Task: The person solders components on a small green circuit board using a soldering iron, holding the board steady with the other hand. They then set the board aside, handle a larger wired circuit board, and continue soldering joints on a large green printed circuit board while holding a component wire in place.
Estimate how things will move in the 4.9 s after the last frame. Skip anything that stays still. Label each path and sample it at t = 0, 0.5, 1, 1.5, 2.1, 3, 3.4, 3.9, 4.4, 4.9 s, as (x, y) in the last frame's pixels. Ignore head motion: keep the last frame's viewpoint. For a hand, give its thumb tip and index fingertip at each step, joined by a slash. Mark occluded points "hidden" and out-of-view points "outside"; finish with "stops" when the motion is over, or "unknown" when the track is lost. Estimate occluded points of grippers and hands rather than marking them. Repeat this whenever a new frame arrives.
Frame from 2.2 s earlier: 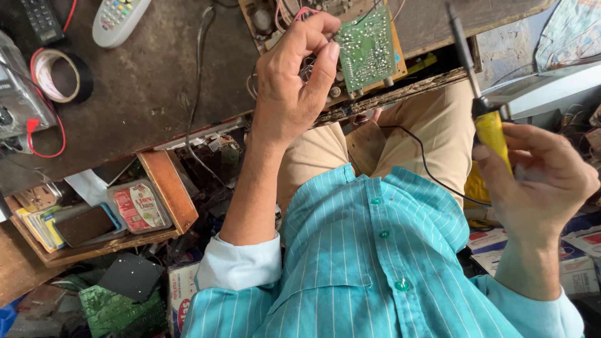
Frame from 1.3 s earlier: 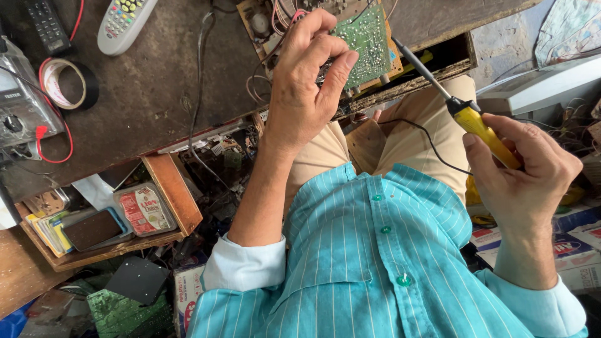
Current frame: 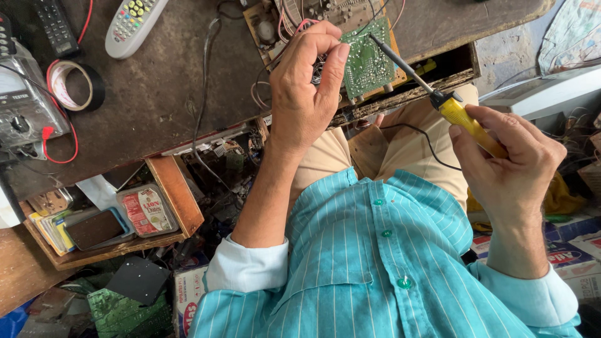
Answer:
yellow-handled soldering iron: (439, 98) (439, 94) (454, 90) (451, 91) (461, 109) (452, 111) (459, 120) (451, 127) (503, 101) (467, 107)
left hand: (343, 47)/(335, 46) (343, 47)/(335, 49) (343, 48)/(334, 49) (343, 48)/(334, 49) (344, 50)/(334, 50) (341, 49)/(332, 52) (352, 58)/(341, 60) (358, 69)/(346, 69) (352, 58)/(339, 59) (363, 68)/(348, 66)
right hand: (459, 126)/(473, 109) (458, 121)/(471, 102) (474, 115)/(488, 103) (470, 116)/(486, 96) (481, 143)/(497, 129) (469, 140)/(486, 126) (475, 148)/(493, 136) (471, 152)/(485, 137) (519, 146)/(539, 126) (495, 142)/(508, 126)

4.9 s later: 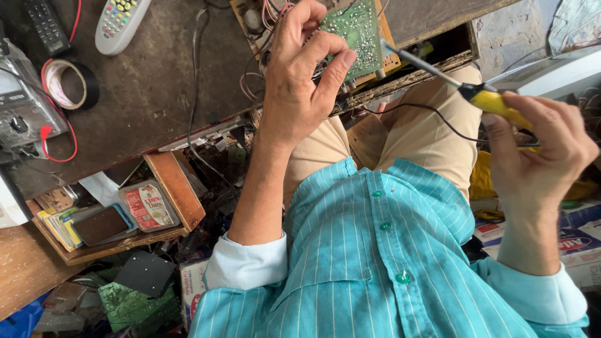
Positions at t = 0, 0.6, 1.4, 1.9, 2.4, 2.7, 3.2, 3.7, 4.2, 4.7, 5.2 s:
yellow-handled soldering iron: (468, 91) (456, 90) (453, 90) (454, 88) (458, 87) (455, 88) (458, 86) (468, 86) (459, 87) (459, 87) (479, 100)
right hand: (497, 126)/(510, 109) (481, 121)/(493, 103) (479, 120)/(490, 103) (480, 117)/(491, 101) (484, 117)/(495, 100) (483, 119)/(492, 102) (487, 116)/(496, 98) (497, 122)/(510, 101) (491, 120)/(500, 99) (491, 116)/(501, 99) (505, 135)/(519, 116)

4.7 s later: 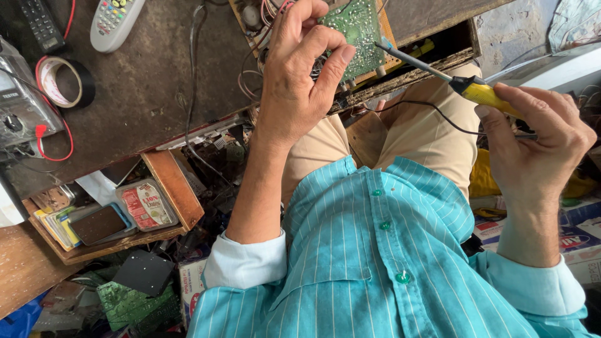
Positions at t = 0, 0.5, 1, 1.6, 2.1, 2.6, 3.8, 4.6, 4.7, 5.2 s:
yellow-handled soldering iron: (459, 84) (480, 98) (475, 105) (432, 127) (430, 125) (429, 125) (438, 124) (535, 54) (551, 25) (525, 48)
left hand: (354, 49)/(339, 48) (356, 54)/(340, 53) (355, 66)/(342, 58) (359, 66)/(345, 60) (361, 66)/(346, 62) (364, 67)/(347, 64) (356, 55)/(336, 55) (347, 45)/(333, 50) (338, 48)/(326, 51) (334, 38)/(323, 45)
right hand: (492, 115)/(502, 97) (505, 133)/(520, 114) (487, 139)/(505, 124) (445, 155)/(460, 145) (443, 153)/(458, 143) (443, 154)/(457, 143) (450, 153)/(467, 137) (532, 102)/(549, 81) (557, 70)/(570, 46) (537, 102)/(555, 79)

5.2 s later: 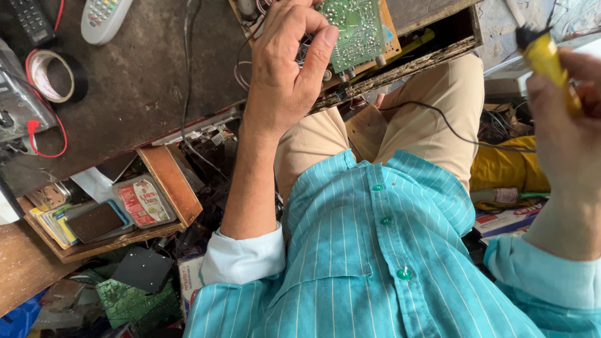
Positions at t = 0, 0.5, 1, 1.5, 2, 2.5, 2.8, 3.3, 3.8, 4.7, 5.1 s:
yellow-handled soldering iron: (527, 37) (457, 103) (444, 99) (484, 86) (535, 19) (495, 50) (484, 52) (479, 48) (482, 42) (493, 33) (486, 37)
left hand: (332, 27)/(321, 34) (347, 43)/(332, 47) (352, 38)/(336, 44) (351, 37)/(335, 42) (349, 35)/(335, 38) (349, 36)/(335, 40) (355, 42)/(339, 44) (356, 41)/(340, 47) (356, 43)/(339, 47) (346, 32)/(333, 37) (347, 34)/(334, 39)
right hand: (539, 92)/(558, 68) (479, 131)/(497, 116) (463, 125)/(482, 104) (495, 125)/(523, 104) (560, 33)/(562, 20) (535, 92)/(553, 68) (528, 93)/(544, 68) (521, 87)/(539, 63) (528, 77)/(543, 54) (545, 73)/(548, 53) (551, 71)/(546, 52)

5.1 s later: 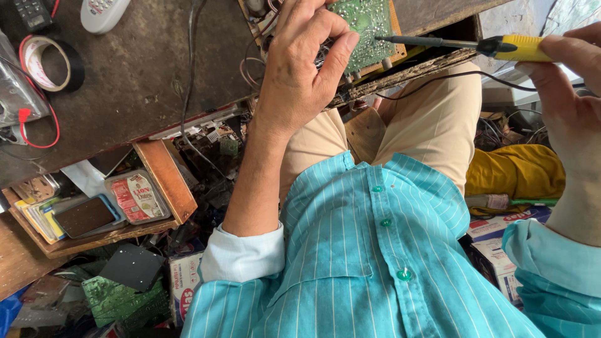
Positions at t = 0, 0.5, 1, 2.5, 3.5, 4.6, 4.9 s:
yellow-handled soldering iron: (487, 46) (540, 68) (481, 91) (452, 99) (448, 99) (464, 100) (458, 103)
left hand: (354, 36)/(341, 40) (349, 34)/(337, 33) (348, 40)/(335, 44) (343, 35)/(331, 41) (344, 28)/(330, 38) (346, 31)/(333, 40) (353, 50)/(338, 54)
right hand: (548, 82)/(545, 63) (569, 104)/(563, 101) (508, 132)/(523, 113) (477, 126)/(490, 110) (469, 124)/(484, 110) (485, 130)/(501, 117) (481, 129)/(499, 115)

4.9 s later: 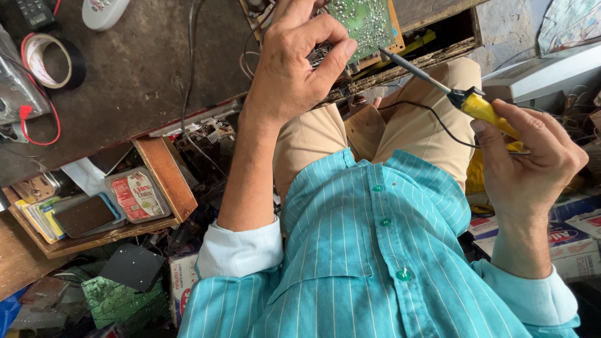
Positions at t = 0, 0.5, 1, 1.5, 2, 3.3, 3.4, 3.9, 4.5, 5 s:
yellow-handled soldering iron: (457, 98) (482, 71) (472, 67) (468, 65) (467, 65) (467, 69) (483, 64) (457, 110) (431, 112) (428, 111)
right hand: (480, 123)/(498, 109) (523, 106)/(534, 88) (516, 98)/(524, 79) (511, 97)/(521, 78) (506, 92)/(519, 76) (509, 103)/(520, 85) (517, 103)/(535, 81) (476, 146)/(496, 131) (449, 144)/(465, 123) (445, 145)/(461, 125)

